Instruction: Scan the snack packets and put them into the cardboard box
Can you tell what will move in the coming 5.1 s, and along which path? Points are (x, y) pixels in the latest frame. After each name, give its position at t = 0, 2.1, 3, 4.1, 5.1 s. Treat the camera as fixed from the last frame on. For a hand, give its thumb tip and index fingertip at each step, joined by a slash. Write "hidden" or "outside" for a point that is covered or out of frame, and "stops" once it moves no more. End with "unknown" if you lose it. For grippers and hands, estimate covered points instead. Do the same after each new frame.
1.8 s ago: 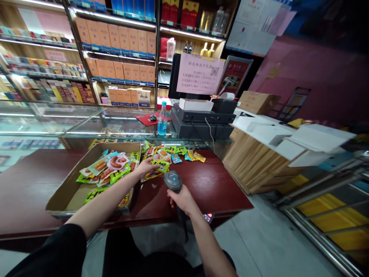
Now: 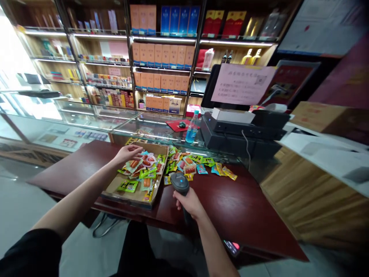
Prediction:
gray handheld barcode scanner: (180, 185) (210, 205) (207, 203) (208, 199) (230, 215)
small yellow snack packet: (168, 180) hidden (193, 180) hidden hidden
right hand: (173, 193)/(176, 195) (202, 211)/(203, 214) (199, 209)/(200, 214) (201, 206)/(203, 209) (222, 220)/(222, 223)

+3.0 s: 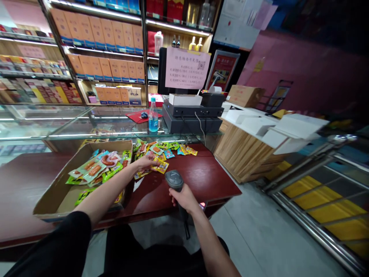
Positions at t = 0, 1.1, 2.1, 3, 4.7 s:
gray handheld barcode scanner: (175, 182) (175, 178) (194, 184) (169, 173) (172, 175)
small blue snack packet: (169, 154) (169, 154) (171, 159) (152, 156) hidden
left hand: (160, 164)/(155, 160) (154, 155)/(150, 155) (171, 157)/(169, 156) (154, 160)/(152, 154) (144, 161)/(145, 157)
right hand: (169, 190)/(171, 193) (170, 186)/(172, 188) (189, 190)/(189, 193) (163, 181)/(165, 184) (166, 182)/(168, 185)

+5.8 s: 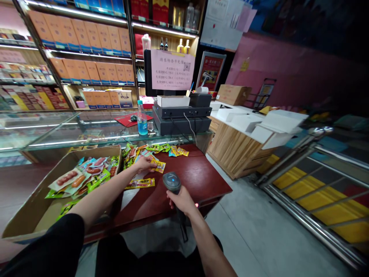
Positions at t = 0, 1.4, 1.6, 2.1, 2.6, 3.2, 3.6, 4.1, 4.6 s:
gray handheld barcode scanner: (172, 184) (156, 182) (164, 184) (180, 189) (184, 190) (181, 188) (157, 183) (147, 185) (184, 185)
long yellow snack packet: (140, 183) (140, 183) (140, 183) (141, 182) (149, 175) (159, 167) (115, 153) (98, 163) (77, 175)
left hand: (159, 166)/(154, 164) (128, 167)/(127, 163) (144, 173)/(145, 169) (153, 182)/(155, 176) unknown
right hand: (167, 192)/(169, 195) (151, 192)/(154, 194) (158, 193)/(161, 196) (173, 197)/(175, 201) (177, 198)/(178, 202) (174, 195)/(176, 200) (151, 192)/(154, 195) (141, 195)/(145, 197) (177, 192)/(179, 195)

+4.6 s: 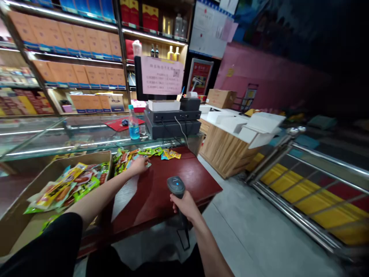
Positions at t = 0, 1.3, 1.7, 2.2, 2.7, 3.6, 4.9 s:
gray handheld barcode scanner: (176, 188) (173, 184) (170, 184) (135, 187) (151, 181) (165, 184) (142, 184)
green snack packet: (147, 164) (159, 165) (150, 164) (61, 185) stops
light blue snack packet: hidden hidden hidden (131, 164) (131, 164) (152, 171) (80, 201)
left hand: (147, 167)/(149, 163) (159, 165)/(156, 164) (151, 165)/(147, 162) (73, 165)/(70, 165) (132, 172)/(135, 162) (153, 171)/(149, 168) (78, 165)/(75, 164)
right hand: (170, 195)/(172, 198) (168, 193)/(170, 195) (164, 193)/(167, 196) (130, 200)/(133, 200) (147, 190)/(149, 191) (161, 193)/(163, 195) (137, 195)/(142, 194)

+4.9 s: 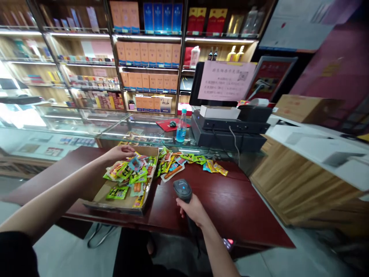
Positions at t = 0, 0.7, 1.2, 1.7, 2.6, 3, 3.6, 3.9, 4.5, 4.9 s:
gray handheld barcode scanner: (183, 191) (213, 205) (238, 218) (214, 211) (199, 197) (200, 197) (183, 192) (184, 192) (222, 208) (221, 208)
green snack packet: hidden hidden hidden hidden (186, 173) (188, 175) (135, 150) (138, 170) stops
left hand: (137, 155)/(135, 153) (188, 171)/(187, 169) (194, 166)/(192, 157) (196, 188)/(197, 183) (188, 174)/(183, 170) (189, 176)/(185, 171) (136, 152)/(131, 150) (141, 153)/(137, 151) (193, 184)/(195, 180) (187, 184)/(188, 180)
right hand: (176, 200)/(180, 200) (205, 211)/(208, 213) (228, 223)/(229, 227) (206, 216)/(208, 220) (191, 204)/(193, 208) (193, 202)/(195, 208) (175, 200)/(178, 202) (176, 200)/(179, 203) (213, 213)/(215, 218) (212, 213)/(214, 217)

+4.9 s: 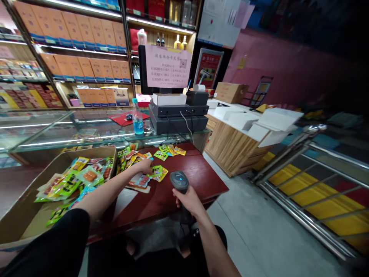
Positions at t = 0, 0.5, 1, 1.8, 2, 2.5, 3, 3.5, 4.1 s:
gray handheld barcode scanner: (179, 183) (168, 185) (164, 185) (155, 179) (153, 180) (180, 184) (181, 186) (171, 191) (171, 190)
green snack packet: (156, 172) (151, 166) (124, 167) (73, 167) (69, 176) stops
right hand: (173, 190)/(175, 193) (162, 193)/(164, 196) (159, 193)/(162, 197) (149, 189)/(153, 192) (147, 189)/(151, 193) (173, 191)/(176, 196) (175, 194)/(178, 197) (166, 200)/(168, 202) (166, 198)/(168, 201)

